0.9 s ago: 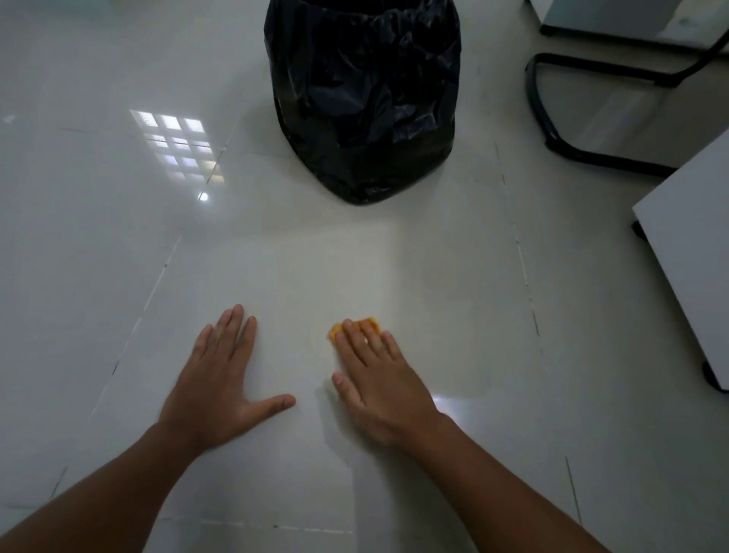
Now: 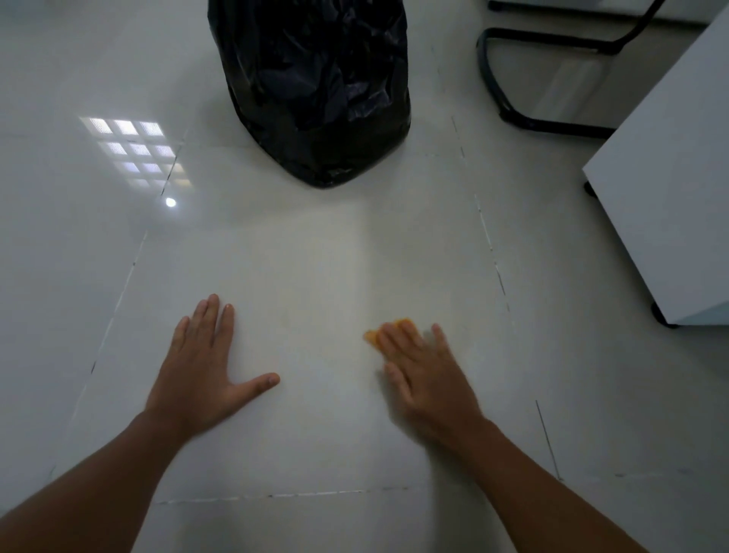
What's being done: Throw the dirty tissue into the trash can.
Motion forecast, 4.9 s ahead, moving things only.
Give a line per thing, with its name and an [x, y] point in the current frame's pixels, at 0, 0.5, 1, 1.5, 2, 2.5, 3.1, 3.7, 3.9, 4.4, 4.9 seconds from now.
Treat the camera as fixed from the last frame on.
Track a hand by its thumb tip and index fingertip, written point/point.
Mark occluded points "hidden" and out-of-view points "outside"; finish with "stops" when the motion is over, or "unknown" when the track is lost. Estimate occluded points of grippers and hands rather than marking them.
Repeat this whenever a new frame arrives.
crumpled orange tissue: [390, 334] [415, 241] [288, 206] [262, 209] [266, 259] [317, 330] [267, 283] [279, 245] [341, 234] [330, 269] [316, 374]
right hand: [387, 367]/[376, 334] [391, 256]/[407, 235] [274, 222]/[276, 201] [254, 224]/[244, 210] [270, 287]/[257, 260] [332, 357]/[308, 335] [268, 313]/[256, 282] [277, 270]/[280, 239] [337, 257]/[341, 228] [325, 300]/[323, 264] [342, 412]/[312, 379]

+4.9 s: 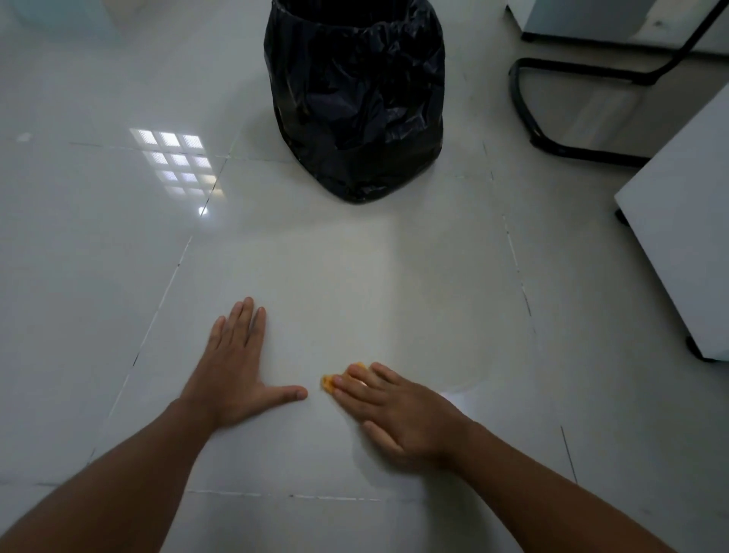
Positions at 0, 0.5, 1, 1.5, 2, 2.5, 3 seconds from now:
crumpled orange tissue: [342, 380] [454, 328] [439, 372] [449, 387] [496, 351] [407, 369] [372, 201]
left hand: [305, 389]/[257, 306] [307, 387]/[259, 305] [308, 387]/[260, 305] [310, 386]/[260, 304] [309, 387]/[261, 304] [299, 359]/[268, 301] [306, 187]/[299, 173]
right hand: [365, 419]/[337, 384] [448, 366]/[447, 323] [456, 372]/[442, 345] [449, 395]/[426, 368] [504, 343]/[494, 344] [412, 357]/[404, 352] [382, 187]/[377, 182]

